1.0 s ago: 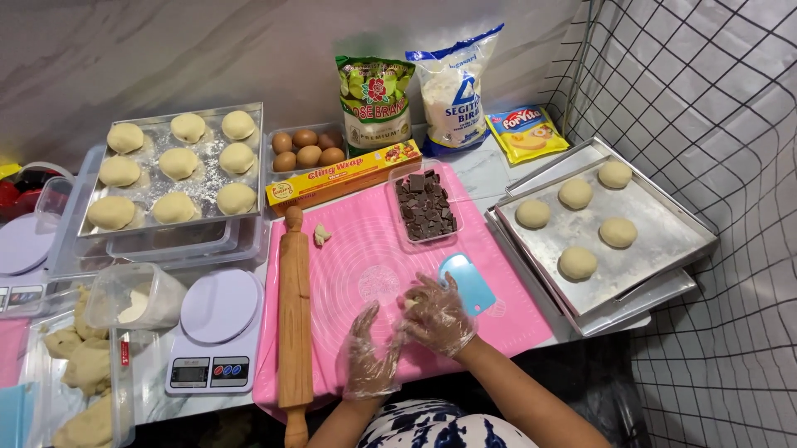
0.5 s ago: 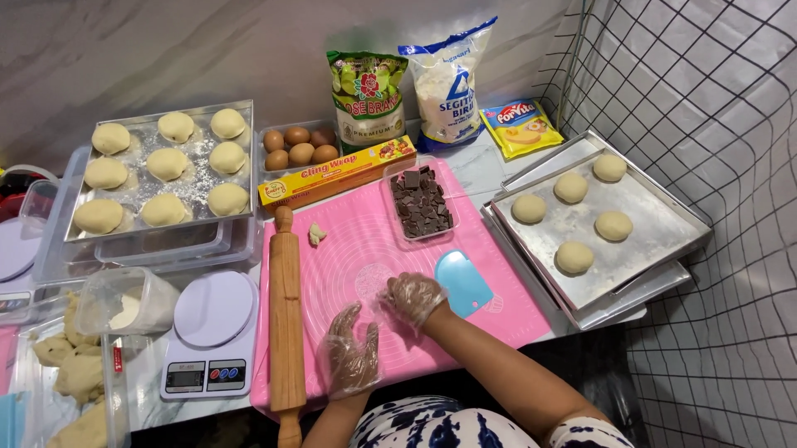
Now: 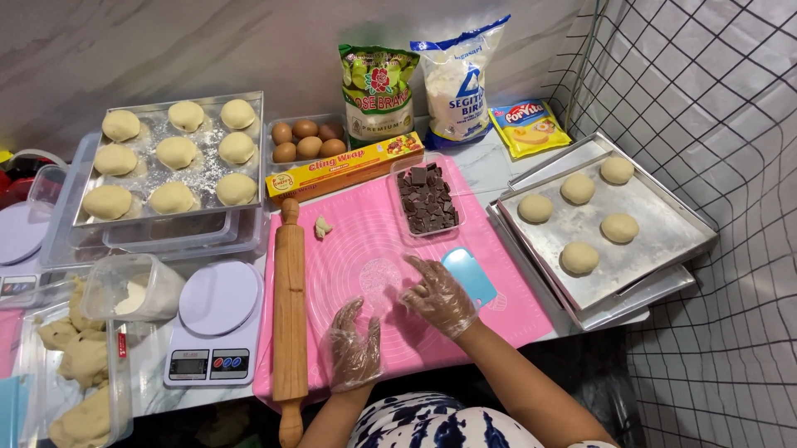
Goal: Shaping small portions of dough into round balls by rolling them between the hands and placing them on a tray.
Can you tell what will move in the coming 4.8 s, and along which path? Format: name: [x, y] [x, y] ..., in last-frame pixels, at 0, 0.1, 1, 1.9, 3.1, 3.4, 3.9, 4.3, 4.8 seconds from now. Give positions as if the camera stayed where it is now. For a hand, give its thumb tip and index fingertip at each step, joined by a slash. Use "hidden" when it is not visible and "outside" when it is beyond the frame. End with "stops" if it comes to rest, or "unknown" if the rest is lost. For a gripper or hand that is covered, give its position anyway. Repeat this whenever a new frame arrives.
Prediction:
right hand: [401, 293]/[400, 262] [394, 303]/[395, 282] [392, 295]/[389, 281] [375, 330]/[369, 291] [371, 321]/[366, 277] [393, 308]/[407, 258] [403, 323]/[403, 283] [380, 330]/[384, 281] [387, 308]/[392, 262]

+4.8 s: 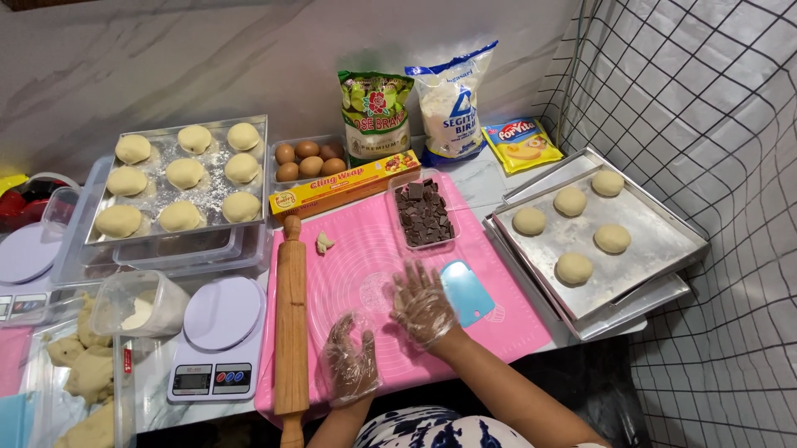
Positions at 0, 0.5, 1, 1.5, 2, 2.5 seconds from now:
small dough ball: [405, 301] [411, 300] [406, 302] [401, 303] [397, 305] [438, 302]
right hand: [385, 322]/[390, 276] [389, 337]/[400, 293] [388, 357]/[387, 311] [376, 334]/[365, 304] [383, 324]/[383, 288] [428, 289]/[429, 272]

